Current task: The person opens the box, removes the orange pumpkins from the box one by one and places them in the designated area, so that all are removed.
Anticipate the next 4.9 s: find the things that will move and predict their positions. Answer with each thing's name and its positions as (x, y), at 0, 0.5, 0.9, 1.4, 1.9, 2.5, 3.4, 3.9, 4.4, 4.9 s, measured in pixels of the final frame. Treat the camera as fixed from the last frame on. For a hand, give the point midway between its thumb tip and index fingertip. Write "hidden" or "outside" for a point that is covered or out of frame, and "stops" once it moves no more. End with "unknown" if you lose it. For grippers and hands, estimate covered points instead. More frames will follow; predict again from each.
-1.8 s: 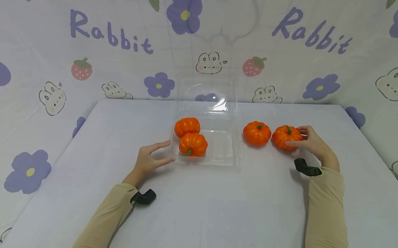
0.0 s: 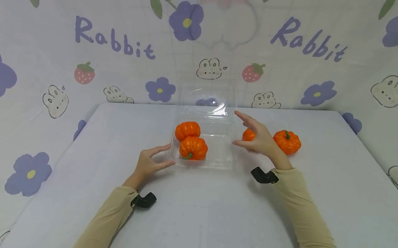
orange toy pumpkin: (193, 148) (193, 148) (193, 148) (193, 148) (193, 148) (194, 149) (194, 147) (199, 146) (199, 145) (202, 144)
right hand: (235, 126) (218, 135) (214, 134) (202, 140) (199, 145) (200, 147) (201, 146) (204, 144) (209, 144) (209, 138)

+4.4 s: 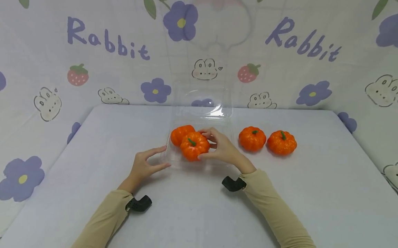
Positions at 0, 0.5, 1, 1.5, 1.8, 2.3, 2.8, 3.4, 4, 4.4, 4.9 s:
orange toy pumpkin: (195, 146) (198, 146) (205, 139) (207, 139) (208, 137) (207, 139) (215, 136) (233, 146) (245, 149) (251, 150) (255, 153)
right hand: (205, 146) (205, 139) (212, 134) (213, 133) (214, 133) (214, 134) (221, 132) (238, 140) (248, 144) (254, 145) (258, 148)

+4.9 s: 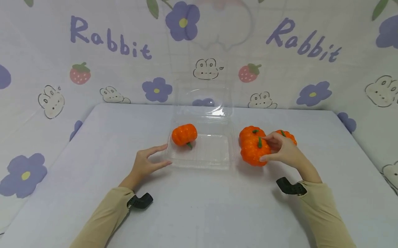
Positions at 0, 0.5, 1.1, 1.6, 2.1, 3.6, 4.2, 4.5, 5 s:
orange toy pumpkin: (256, 152) (258, 155) (257, 160) stops
right hand: (258, 147) (260, 151) (258, 154) (257, 155) (257, 154) (225, 133) (200, 131) (192, 134) (190, 136)

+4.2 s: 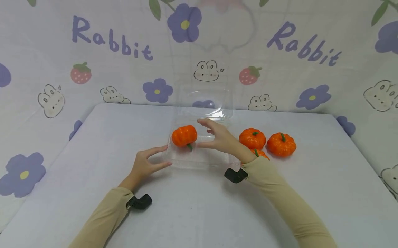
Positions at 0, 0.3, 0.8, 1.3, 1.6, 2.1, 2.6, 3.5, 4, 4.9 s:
orange toy pumpkin: (184, 136) (184, 136) (185, 136) (189, 138) (190, 140) (192, 141) (197, 142) (204, 146) (208, 145) (212, 141)
right hand: (201, 132) (192, 135) (190, 137) (193, 134) (193, 136) (197, 137) (200, 139) (209, 140) (213, 138) (218, 135)

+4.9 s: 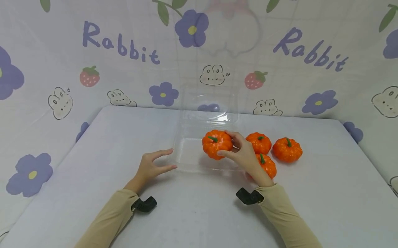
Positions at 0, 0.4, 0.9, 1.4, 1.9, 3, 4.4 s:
orange toy pumpkin: (217, 145) (218, 144) (219, 145) (228, 141) (245, 142) (289, 154) (296, 170)
right hand: (223, 139) (224, 139) (226, 139) (234, 136) (250, 137) (289, 147) (298, 163)

